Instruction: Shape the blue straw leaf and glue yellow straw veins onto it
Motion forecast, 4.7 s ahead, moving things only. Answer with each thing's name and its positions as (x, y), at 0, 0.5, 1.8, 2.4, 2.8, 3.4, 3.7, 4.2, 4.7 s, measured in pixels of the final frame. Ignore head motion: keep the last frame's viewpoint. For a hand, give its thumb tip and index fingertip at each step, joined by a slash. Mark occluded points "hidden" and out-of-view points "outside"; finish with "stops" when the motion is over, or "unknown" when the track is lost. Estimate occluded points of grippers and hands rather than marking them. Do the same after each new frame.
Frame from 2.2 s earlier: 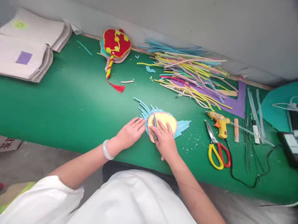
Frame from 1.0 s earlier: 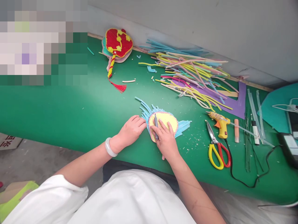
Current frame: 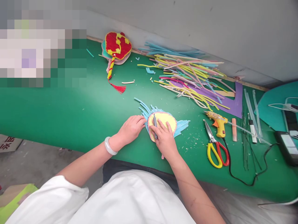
gray pen: (155, 124) (155, 124) (155, 124) (155, 124) (155, 124) (155, 123) (157, 125) (190, 126) (180, 124)
left hand: (145, 125)/(147, 123) (144, 126)/(150, 119) (144, 126)/(149, 119) (144, 125)/(149, 119) (141, 128)/(150, 120) (156, 153)/(158, 141) (157, 153)/(159, 141) (158, 150)/(162, 140) (181, 154)/(170, 132)
right hand: (158, 134)/(149, 128) (158, 134)/(149, 128) (153, 132)/(149, 128) (153, 132)/(149, 128) (152, 132)/(148, 128) (153, 132)/(149, 127) (156, 133)/(150, 125) (184, 129)/(182, 118) (177, 124)/(172, 121)

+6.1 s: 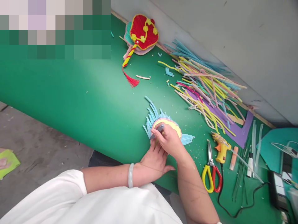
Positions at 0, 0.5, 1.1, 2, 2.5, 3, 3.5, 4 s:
gray pen: (158, 131) (158, 127) (159, 124) (159, 121) (159, 121) (159, 121) (162, 119) (161, 120)
right hand: (151, 129)/(154, 134) (153, 125)/(155, 129) (154, 121)/(156, 125) (154, 118)/(156, 122) (154, 119)/(156, 124) (154, 118)/(157, 123) (157, 116)/(159, 120) (157, 116)/(159, 121)

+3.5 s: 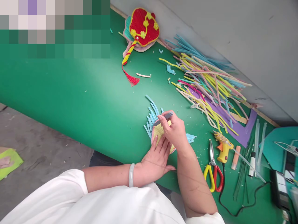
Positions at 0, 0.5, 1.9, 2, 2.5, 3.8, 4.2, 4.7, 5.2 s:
gray pen: (163, 119) (162, 119) (159, 126) (165, 125) (226, 160) (203, 153) (202, 152) (220, 151) (257, 182)
left hand: (175, 169)/(170, 143) (176, 169)/(170, 143) (175, 169)/(170, 144) (175, 170)/(170, 144) (177, 168)/(172, 142) (125, 128)/(123, 128) (121, 125)/(118, 128) (120, 123)/(121, 126) (122, 124)/(119, 120)
right hand: (158, 116)/(160, 120) (158, 116)/(160, 121) (155, 123)/(157, 128) (160, 121)/(161, 125) (225, 163)/(224, 155) (198, 156)/(201, 147) (196, 154)/(200, 146) (216, 155)/(219, 145) (252, 185)/(246, 179)

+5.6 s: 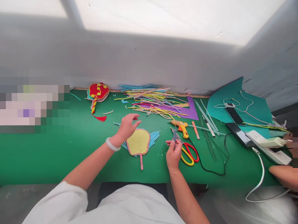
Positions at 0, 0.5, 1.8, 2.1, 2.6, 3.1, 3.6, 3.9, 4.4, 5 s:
yellow pipe-cleaner fan with pink handle: (138, 142) (138, 142) (138, 142) (138, 142) (138, 142) (138, 141) (139, 142) (139, 143) (139, 145) (136, 149)
blue pipe-cleaner leaf: (152, 138) (152, 138) (152, 138) (152, 138) (152, 138) (152, 138) (152, 138) (152, 138) (152, 138) (124, 146)
gray pen: (175, 137) (172, 138) (148, 157) (148, 159) (140, 152) (92, 131) (95, 132) stops
small clear pen cap: hidden hidden (134, 150) (135, 154) (127, 151) hidden hidden hidden hidden hidden
left hand: (140, 122)/(139, 117) (153, 113)/(151, 109) (131, 148)/(133, 147) (133, 151)/(135, 151) (124, 148)/(125, 149) (88, 136)/(87, 137) (91, 138)/(87, 136) (107, 151)/(106, 146) (125, 163)/(122, 161) (135, 165)/(135, 159)
right hand: (172, 141)/(172, 141) (171, 141)/(171, 139) (154, 161)/(151, 156) (154, 163)/(150, 159) (149, 159)/(149, 149) (140, 159)/(145, 163) (143, 157)/(144, 164) (142, 158)/(144, 165) (142, 160)/(144, 169) (140, 165)/(141, 174)

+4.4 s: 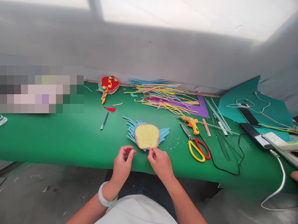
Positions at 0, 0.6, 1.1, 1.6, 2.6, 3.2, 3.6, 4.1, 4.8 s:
yellow pipe-cleaner fan with pink handle: (147, 136) (145, 139) (144, 140) (142, 143) (134, 128) (130, 131) (133, 132) stops
blue pipe-cleaner leaf: (133, 131) (132, 135) (132, 136) (129, 137) (119, 124) (111, 128) (113, 128) stops
scissors with red and yellow handles: (194, 142) (194, 142) (194, 142) (194, 142) hidden (161, 165) (161, 167) (161, 164) (161, 164)
left hand: (135, 150)/(132, 149) (145, 153)/(145, 147) (143, 151)/(143, 147) (144, 149)/(143, 144) (137, 139)/(135, 130) (136, 143)/(132, 135) (139, 145)/(136, 136) stops
right hand: (151, 150)/(152, 159) (149, 155)/(150, 164) (148, 156)/(149, 165) (165, 152)/(164, 159) unknown

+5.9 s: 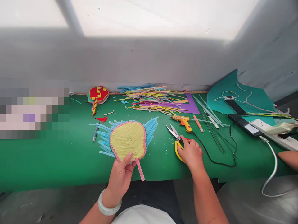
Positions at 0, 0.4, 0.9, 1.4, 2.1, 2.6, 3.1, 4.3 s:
yellow pipe-cleaner fan with pink handle: (128, 141) (134, 141) (137, 146) (137, 146) (136, 141) (137, 118) (129, 117) (129, 117)
blue pipe-cleaner leaf: (109, 138) (114, 137) (120, 145) (120, 146) (131, 153) (134, 152) (134, 155) (136, 152)
left hand: (133, 153)/(130, 145) (137, 151)/(136, 144) (133, 149)/(142, 147) (140, 159)/(140, 151) (136, 156)/(137, 151) (137, 164)/(133, 166) (136, 168)/(130, 173) (135, 164)/(133, 163)
right hand: (180, 145)/(183, 137) (155, 164)/(157, 157) (147, 165)/(145, 159) (146, 162)/(144, 156) (147, 151)/(145, 148) (149, 118)/(147, 118) (152, 124)/(150, 118) (183, 151)/(181, 148)

